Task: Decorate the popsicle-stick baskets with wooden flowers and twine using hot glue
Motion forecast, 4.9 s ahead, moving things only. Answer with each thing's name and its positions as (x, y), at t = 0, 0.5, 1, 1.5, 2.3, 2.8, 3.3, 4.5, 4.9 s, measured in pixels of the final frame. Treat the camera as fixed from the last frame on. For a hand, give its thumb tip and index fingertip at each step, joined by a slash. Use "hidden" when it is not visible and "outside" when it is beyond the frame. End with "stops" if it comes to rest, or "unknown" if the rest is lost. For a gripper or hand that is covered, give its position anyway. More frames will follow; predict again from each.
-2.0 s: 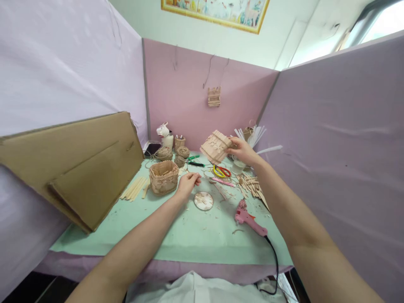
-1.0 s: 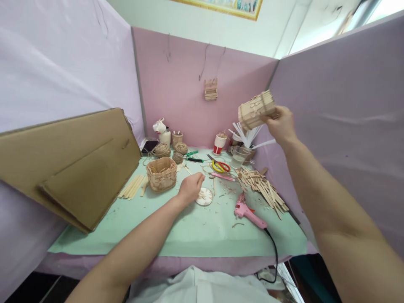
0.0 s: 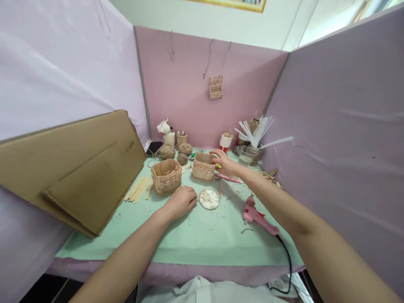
round white dish of wooden petals: (209, 199) (209, 199) (207, 199) (210, 171) (212, 142) (210, 146) (208, 149) (206, 149) (208, 146)
left hand: (198, 199)/(197, 203) (195, 190)/(194, 195) (184, 182)/(183, 170) (185, 182)/(186, 172) (193, 191)/(198, 189) (194, 194)/(198, 193) (195, 193)/(198, 193) (195, 196)/(198, 195) (196, 197)/(200, 196)
right hand: (216, 168)/(211, 167) (220, 160)/(215, 156) (212, 211)/(207, 187) unknown

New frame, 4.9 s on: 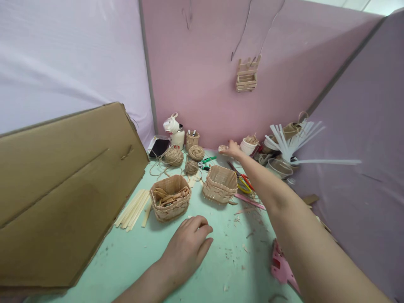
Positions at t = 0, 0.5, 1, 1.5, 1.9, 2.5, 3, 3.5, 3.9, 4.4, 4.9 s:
popsicle-stick basket holding wooden pieces: (170, 197) (170, 197) (170, 197) (166, 193) (166, 187) (223, 139) (220, 147) (225, 146) stops
round white dish of wooden petals: (223, 149) (233, 200) (221, 236) stops
small dark brown twine ball: (191, 167) (191, 167) (191, 167) (191, 167) (191, 167) (191, 167) (191, 167) (191, 167) (190, 168) (168, 198) (173, 207)
left hand: (209, 238)/(214, 235) (197, 232)/(197, 233) (192, 230)/(190, 225) (192, 235)/(191, 226) (191, 235)/(190, 226) (189, 233)/(192, 225) (188, 233)/(193, 223) (189, 235)/(193, 225) (191, 235)/(194, 226) (158, 200)/(161, 183) (184, 214)/(177, 194)
right hand: (220, 152)/(228, 142) (234, 218)/(229, 180) (214, 250)/(205, 213) (182, 200)/(176, 192) (182, 196)/(178, 187) (228, 144)/(229, 138) (227, 150)/(228, 144) (212, 151)/(213, 144) (192, 172)/(190, 163) (173, 210)/(169, 187) (182, 233)/(184, 224)

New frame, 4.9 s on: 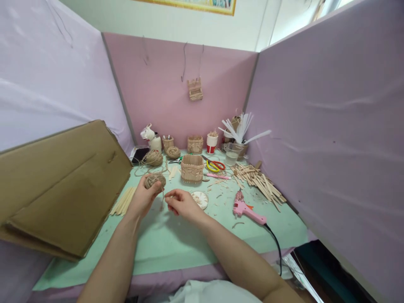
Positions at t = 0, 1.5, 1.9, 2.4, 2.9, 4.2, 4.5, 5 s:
small dark brown twine ball: (154, 182) hidden (147, 197) stops
left hand: (161, 181)/(157, 176) (167, 184)/(167, 178) (182, 196)/(184, 198) (182, 194)/(181, 198) (179, 191)/(180, 193) (185, 195)/(182, 201) (187, 196)/(186, 203) (186, 192)/(188, 195)
right hand: (164, 198)/(166, 195) (185, 190)/(178, 192) (186, 188)/(180, 191) (194, 182)/(192, 189) (181, 194)/(184, 194) (183, 193)/(183, 184) (188, 187)/(190, 192) (188, 184)/(189, 186)

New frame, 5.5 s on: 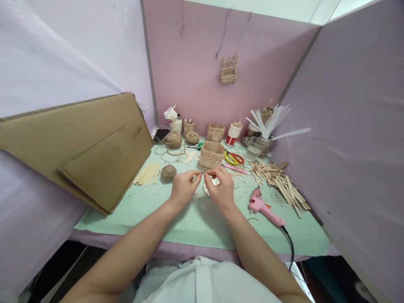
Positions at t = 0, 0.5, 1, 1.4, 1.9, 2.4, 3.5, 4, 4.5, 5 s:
left hand: (200, 175)/(202, 176) (202, 180)/(203, 180) (204, 175)/(203, 179) (204, 174)/(202, 178) (204, 174)/(202, 176) (200, 173)/(201, 169) (201, 180)/(206, 183) (205, 181)/(209, 177) (205, 185)/(211, 172) (203, 189)/(214, 178)

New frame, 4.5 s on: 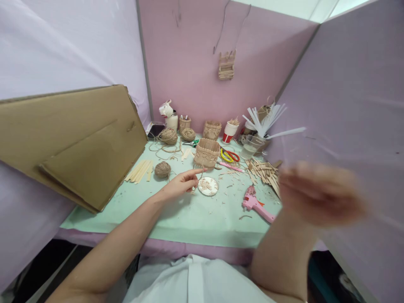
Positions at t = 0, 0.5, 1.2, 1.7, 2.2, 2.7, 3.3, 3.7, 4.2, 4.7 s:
left hand: (199, 182)/(206, 170) (197, 186)/(208, 175) (199, 182)/(206, 173) (199, 178)/(197, 175) (199, 178)/(199, 173) (199, 179)/(197, 183) (202, 188)/(200, 187) (201, 183)/(200, 188) (216, 175)/(216, 177) (215, 179)/(214, 181)
right hand: (274, 170)/(263, 168) (207, 174)/(202, 175) unknown

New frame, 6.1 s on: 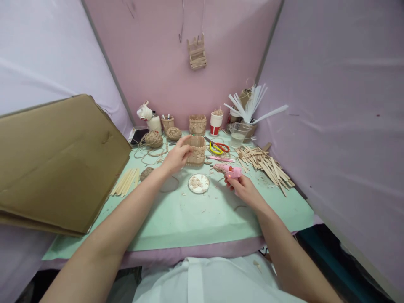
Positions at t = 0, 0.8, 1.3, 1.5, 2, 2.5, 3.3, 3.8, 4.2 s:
pink hot glue gun: (231, 172) (224, 164) (223, 164) (222, 164) (221, 163) (222, 164) (221, 165) (221, 166) (243, 170)
left hand: (190, 154)/(194, 155) (193, 142)/(191, 144) (193, 143)/(191, 144) (193, 143)/(192, 144) (193, 143)/(192, 144) (194, 143)/(192, 144) (194, 143)/(192, 144) (194, 143)/(192, 144) (192, 142)/(188, 144)
right hand: (227, 177)/(227, 182) (218, 167)/(218, 173) (217, 167)/(217, 174) (216, 167)/(216, 174) (215, 167)/(216, 175) (216, 167)/(216, 175) (216, 169)/(214, 173) (215, 171)/(215, 176) (241, 176)/(243, 179)

